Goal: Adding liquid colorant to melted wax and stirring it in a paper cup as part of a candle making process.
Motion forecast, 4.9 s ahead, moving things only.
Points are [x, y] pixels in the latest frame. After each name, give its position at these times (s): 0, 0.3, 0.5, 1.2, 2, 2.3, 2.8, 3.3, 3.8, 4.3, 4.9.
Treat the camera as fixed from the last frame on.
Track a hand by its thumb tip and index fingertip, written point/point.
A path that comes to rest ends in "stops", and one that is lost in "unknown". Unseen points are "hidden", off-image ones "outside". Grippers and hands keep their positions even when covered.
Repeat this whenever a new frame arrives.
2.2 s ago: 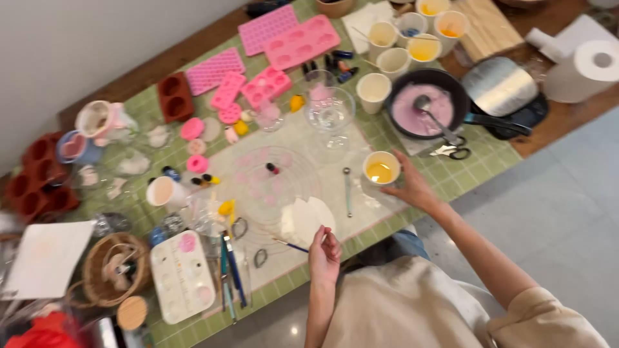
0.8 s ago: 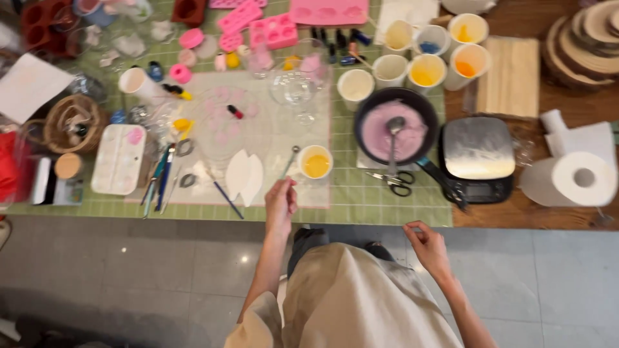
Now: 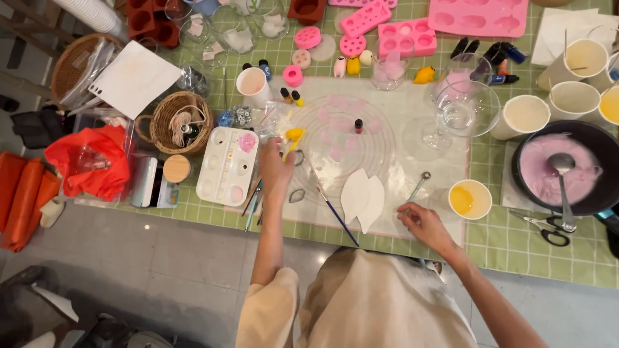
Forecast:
small red dye bottle: [358, 129] [339, 130] [339, 125] [393, 205] [419, 222] [398, 204] [391, 229] [408, 249] [398, 250] [390, 244] [405, 242]
black bottle cap: [359, 123] [342, 124] [344, 121] [413, 202] [440, 217] [415, 211] [407, 233] [424, 255] [427, 260] [489, 197] [482, 197]
left hand: [292, 154]/[280, 140] [346, 135]/[337, 123] [352, 131]/[343, 127] [403, 210]/[398, 199] [405, 205]/[411, 218] [385, 189]/[389, 192] [382, 219]/[384, 210] [404, 229]/[404, 227] [385, 225]/[391, 228] [380, 227]/[384, 220] [387, 220]/[397, 222]
right hand: [401, 217]/[400, 213] [387, 212]/[385, 208] [399, 210]/[398, 206] [408, 206]/[409, 197] [431, 218]/[431, 205] [401, 212]/[405, 201] [397, 227]/[400, 218] [413, 238]/[417, 228] [417, 244]/[424, 237] [479, 190]/[489, 183] [485, 192]/[480, 183]

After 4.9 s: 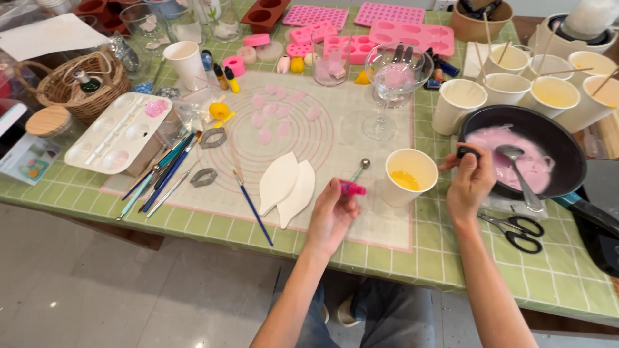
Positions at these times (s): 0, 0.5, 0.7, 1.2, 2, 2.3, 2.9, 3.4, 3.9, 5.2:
small red dye bottle: [351, 189] [378, 119] [389, 107] [407, 122] [403, 131] [412, 139] [413, 142] [417, 144] [417, 146] [419, 149]
black bottle cap: [467, 154] [461, 159] [461, 159] [468, 164] [470, 161] [469, 162] [468, 164] [469, 167] stops
left hand: [332, 180]/[347, 187] [367, 109]/[375, 118] [379, 99]/[390, 103] [400, 116]/[407, 118] [401, 120]/[402, 126] [419, 130]/[412, 136] [423, 136]/[413, 141] [431, 143]/[416, 145] [431, 145]/[415, 147] [434, 148]/[417, 151]
right hand: [470, 152]/[462, 146] [460, 158]/[457, 151] [461, 158]/[458, 151] [467, 162]/[464, 155] [468, 160]/[465, 152] [469, 160]/[465, 153] [471, 166]/[463, 155] [474, 168]/[463, 157] [474, 170]/[460, 161] [473, 169]/[460, 164]

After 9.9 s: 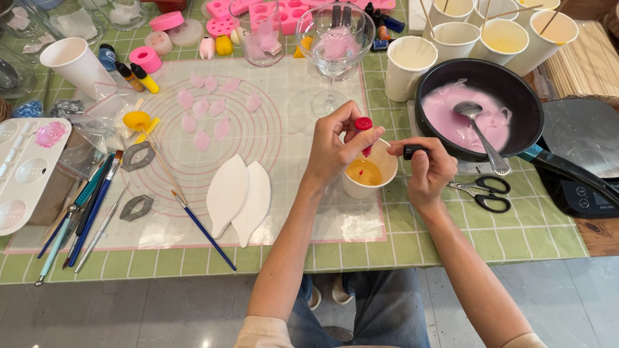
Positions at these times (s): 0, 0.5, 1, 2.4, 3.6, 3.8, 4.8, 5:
small red dye bottle: [364, 133] [363, 134] [363, 132] [375, 138] [335, 184] [304, 151] stops
black bottle cap: [414, 152] [415, 152] [414, 153] [403, 144] [358, 184] [316, 139] [298, 140] [298, 140]
left hand: [380, 131]/[359, 135] [379, 130]/[359, 134] [378, 130]/[358, 134] [378, 144]/[378, 134] [344, 195]/[338, 170] [312, 161]/[306, 141] [436, 37]/[436, 20] [434, 31]/[427, 22]
right hand: [418, 148]/[405, 143] [419, 148]/[405, 143] [419, 148]/[405, 143] [397, 151]/[407, 137] [367, 195]/[361, 172] [369, 198]/[362, 163] [356, 198]/[401, 140] [357, 200]/[400, 141]

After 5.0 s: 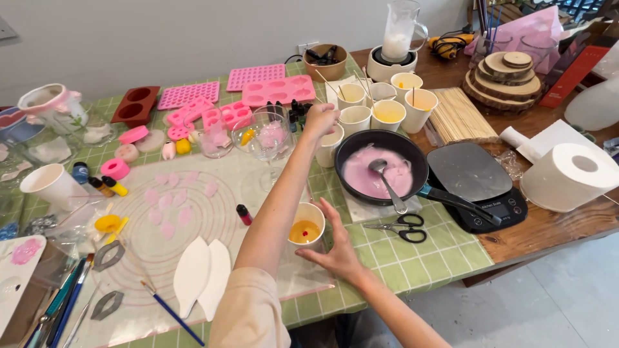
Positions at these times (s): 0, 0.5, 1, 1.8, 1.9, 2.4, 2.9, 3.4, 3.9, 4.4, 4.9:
paper cup of melted wax: [305, 226] [302, 224] [310, 231] [317, 233] [318, 232] stops
wooden stirring stick: [335, 104] [323, 75] [277, 153] [292, 242] [295, 246] [297, 251] [293, 250] [293, 250] [298, 248] [304, 245] [310, 243]
left hand: [339, 111]/[334, 105] [312, 67]/[314, 54] [252, 130]/[241, 120] [285, 235]/[286, 232] [291, 243]/[289, 242] [300, 251]/[295, 253] [301, 252]/[297, 252] [302, 243]/[298, 244] [309, 232]/[306, 231] [310, 230]/[309, 229] [314, 227]/[312, 228]
right hand: [298, 253]/[323, 198] [298, 251]/[322, 196] [302, 254]/[315, 206] [308, 255]/[322, 212] stops

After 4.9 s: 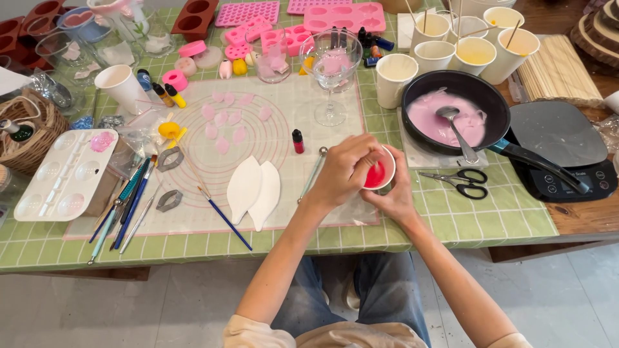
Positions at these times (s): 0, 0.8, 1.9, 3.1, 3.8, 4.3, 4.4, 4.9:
wooden stirring stick: [374, 165] [357, 171] [364, 172] [374, 175] [377, 164] [370, 174] [378, 166] [376, 173]
left hand: [377, 153]/[374, 154] [352, 153]/[351, 161] [372, 151]/[368, 154] [379, 156]/[374, 158] [373, 151]/[370, 153] [371, 147]/[368, 152] [374, 148]/[370, 152] [377, 151]/[372, 156]

